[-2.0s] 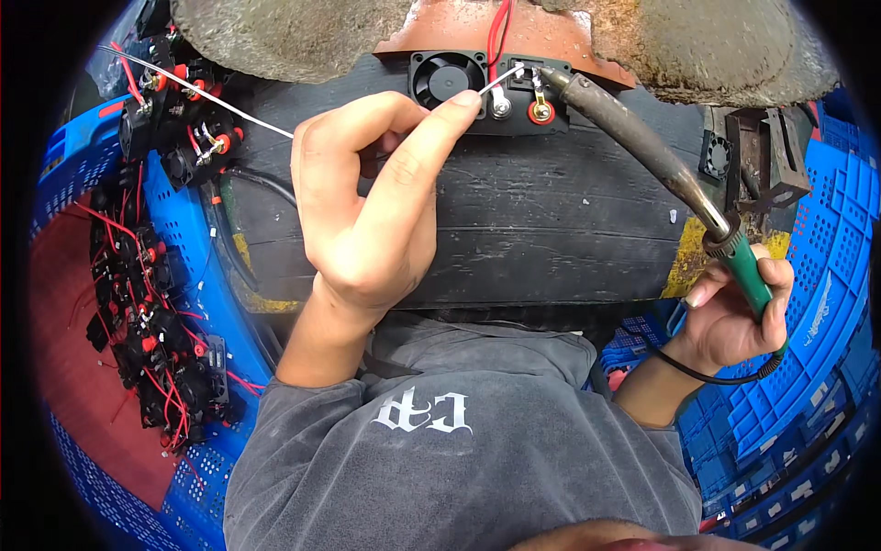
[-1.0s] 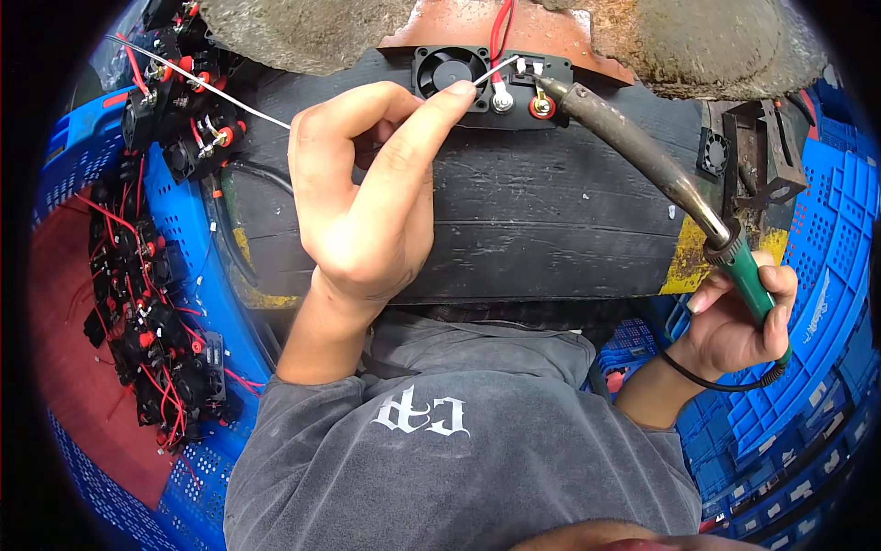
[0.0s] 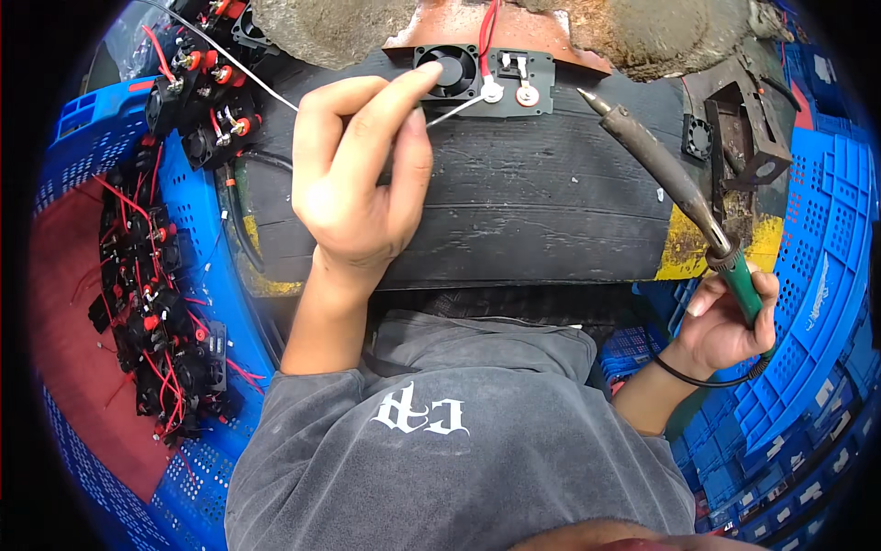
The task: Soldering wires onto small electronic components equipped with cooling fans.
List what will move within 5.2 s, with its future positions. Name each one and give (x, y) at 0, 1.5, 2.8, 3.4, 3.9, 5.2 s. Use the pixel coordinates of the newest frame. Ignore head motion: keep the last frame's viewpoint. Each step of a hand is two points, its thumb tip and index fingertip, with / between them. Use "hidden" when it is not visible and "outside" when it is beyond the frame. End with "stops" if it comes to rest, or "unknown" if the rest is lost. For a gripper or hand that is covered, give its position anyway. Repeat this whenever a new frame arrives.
green-handled soldering iron: (699, 214) (705, 266) (703, 244) (705, 262) (705, 272) (715, 278)
silver solder wire: (292, 107) (229, 118) stops
black fan panel with red wires: (483, 80) (497, 90) (134, 228) hidden hidden hidden
left hand: (408, 111)/(427, 70) (449, 108)/(462, 47) (135, 262)/(104, 228) unknown
right hand: (773, 318)/(758, 274) (744, 357)/(739, 322) (744, 338)/(738, 305) (738, 349)/(732, 315) (736, 354)/(731, 323) (743, 378)/(743, 349)

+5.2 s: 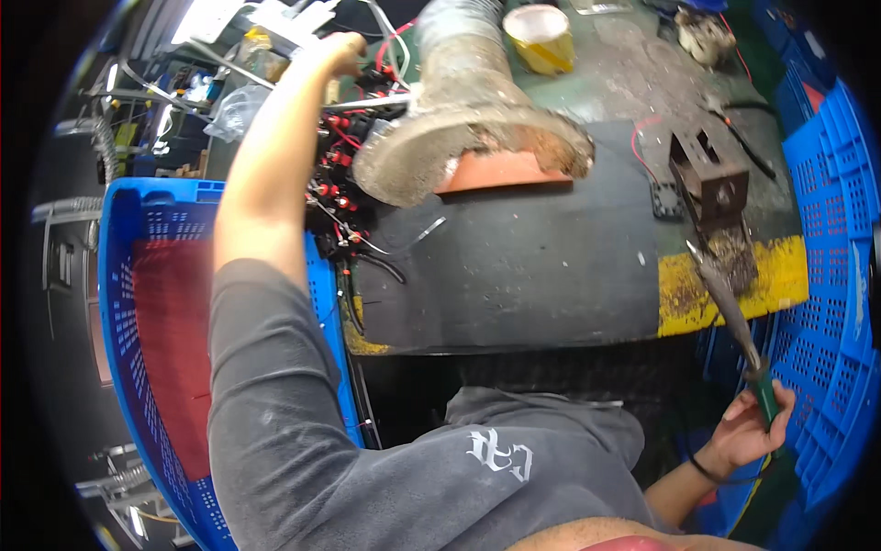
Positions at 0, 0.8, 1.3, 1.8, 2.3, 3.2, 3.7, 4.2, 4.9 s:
green-handled soldering iron: (736, 324) (761, 342) (754, 349) (755, 355) (751, 368) (740, 364) (788, 347) (687, 312) (695, 303)
black fan panel with red wires: hidden hidden hidden hidden hidden hidden hidden (274, 293) (250, 264)
left hand: (355, 73)/(364, 53) (229, 193)/(227, 179) (249, 250)/(247, 243) (265, 255)/(261, 248) (265, 254)/(261, 246) unknown
right hand: (785, 418)/(779, 386) (786, 423)/(785, 395) (780, 415)/(775, 389) (773, 435)/(776, 407) (741, 454)/(759, 432) (729, 438)/(721, 433) (761, 471)/(776, 435) (736, 419)/(727, 363) (737, 399)/(731, 348)

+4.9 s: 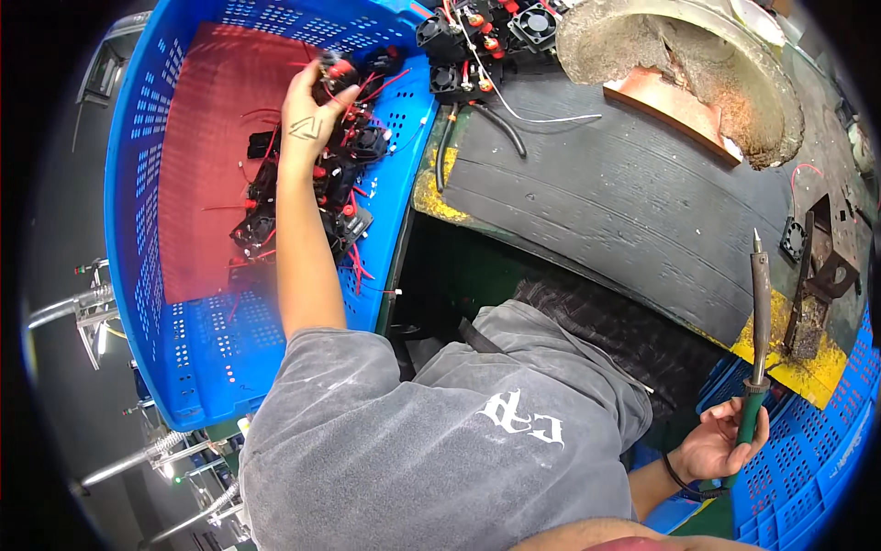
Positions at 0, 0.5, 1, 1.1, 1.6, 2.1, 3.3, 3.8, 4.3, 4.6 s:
green-handled soldering iron: (761, 344) (763, 346) (768, 357) (768, 352) (768, 361) stops
black fan panel with red wires: (335, 77) (383, 59) (551, 126) (574, 152) (643, 209) (640, 211) (667, 131) (666, 139) stops
left hand: (354, 90)/(333, 60) (396, 86)/(370, 34) (567, 118)/(552, 96) (582, 125)/(582, 119) (656, 178)/(649, 143) (696, 156)/(683, 161) (694, 74)/(675, 68) (694, 81)/(682, 69) (692, 76)/(672, 69) (644, 131)/(688, 95)
right hand: (748, 452)/(765, 403) (747, 454)/(766, 406) (746, 465)/(767, 418) (746, 466)/(767, 418) (745, 468)/(766, 422) stops

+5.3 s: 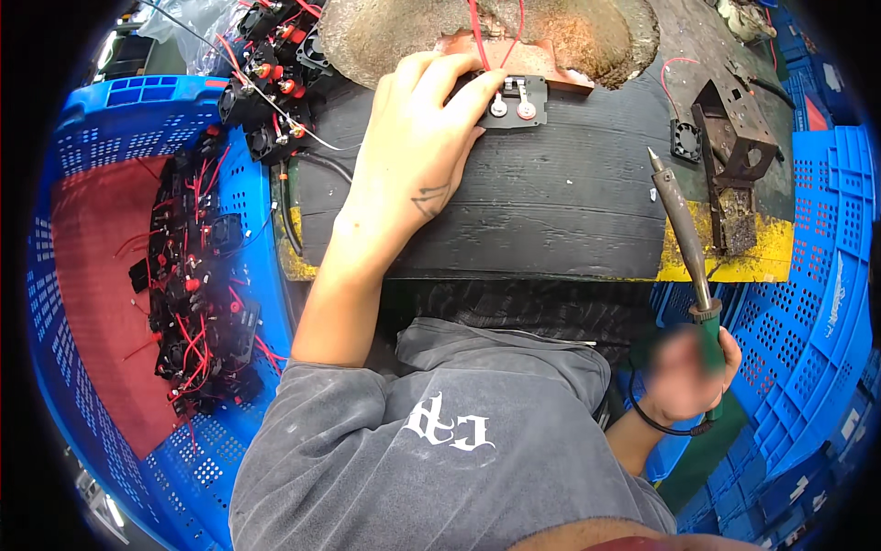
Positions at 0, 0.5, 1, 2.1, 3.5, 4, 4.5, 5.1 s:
green-handled soldering iron: (695, 264) (694, 263) (704, 262) (681, 192) (667, 175) (667, 176) (668, 182) (666, 185)
silver solder wire: (282, 113) (282, 113) (286, 114) (342, 89) (353, 84) stops
left hand: (470, 124)/(502, 71) (482, 122)/(513, 71) (385, 140)/(386, 119) (456, 122)/(465, 101) (471, 126)/(475, 98) (470, 124)/(475, 96) (473, 129)/(476, 99) (473, 132)/(477, 101)
right hand: (723, 378)/(724, 326) (723, 379)/(724, 324) (736, 383)/(733, 323) (773, 294)/(744, 233) (774, 262)/(734, 208) (772, 262)/(733, 205) (776, 269)/(739, 211) (777, 276)/(739, 218)

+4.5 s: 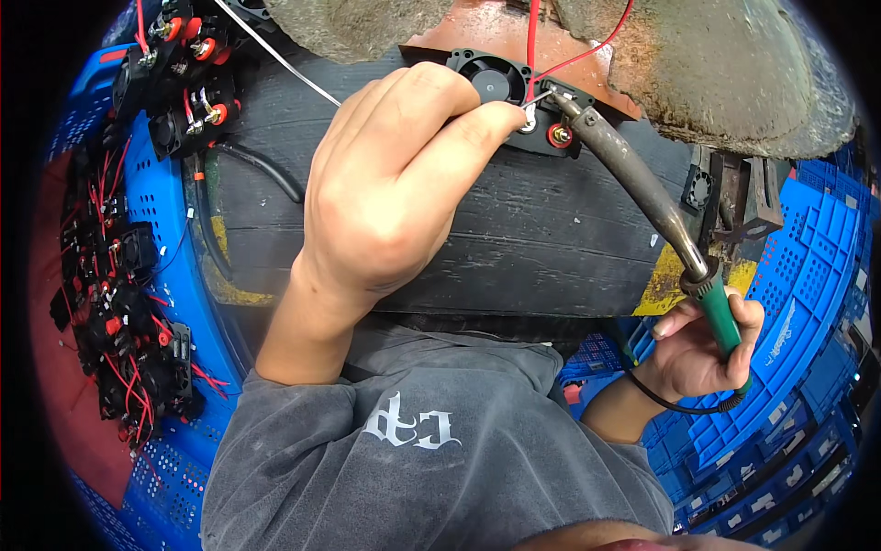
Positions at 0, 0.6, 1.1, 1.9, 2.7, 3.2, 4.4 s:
silver solder wire: (333, 101) (337, 104) (341, 100) (335, 101) (330, 105) (329, 105) (295, 95)
left hand: (478, 141)/(502, 107) (477, 145)/(502, 111) (482, 139)/(505, 106) (477, 138)/(503, 108) (475, 130)/(500, 107) (474, 125)/(502, 105) (459, 110)/(482, 82)
right hand: (752, 354)/(737, 291) (751, 360)/(735, 298) (752, 355)/(734, 291) (755, 349)/(736, 288) (756, 355)/(739, 291) (757, 347)/(737, 285) (769, 347)/(748, 284)

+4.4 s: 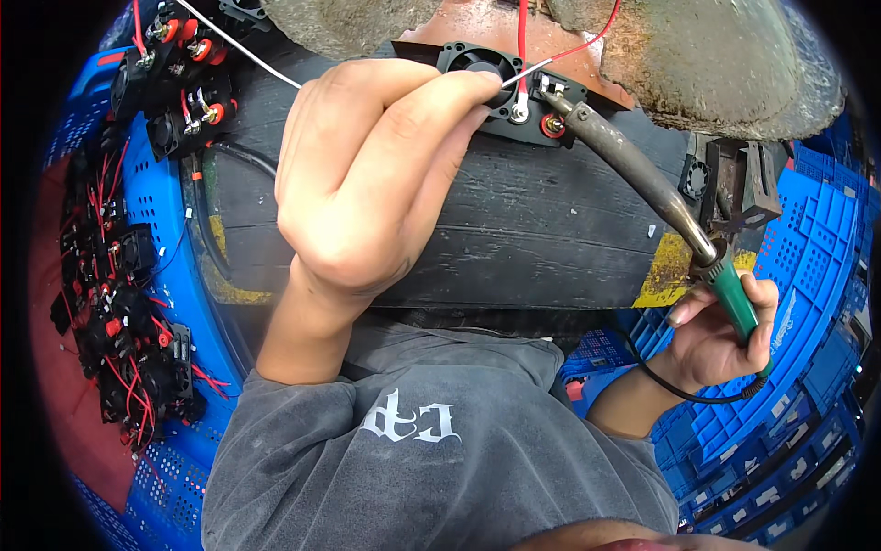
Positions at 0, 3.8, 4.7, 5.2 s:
silver solder wire: (296, 85) hidden hidden (341, 75)

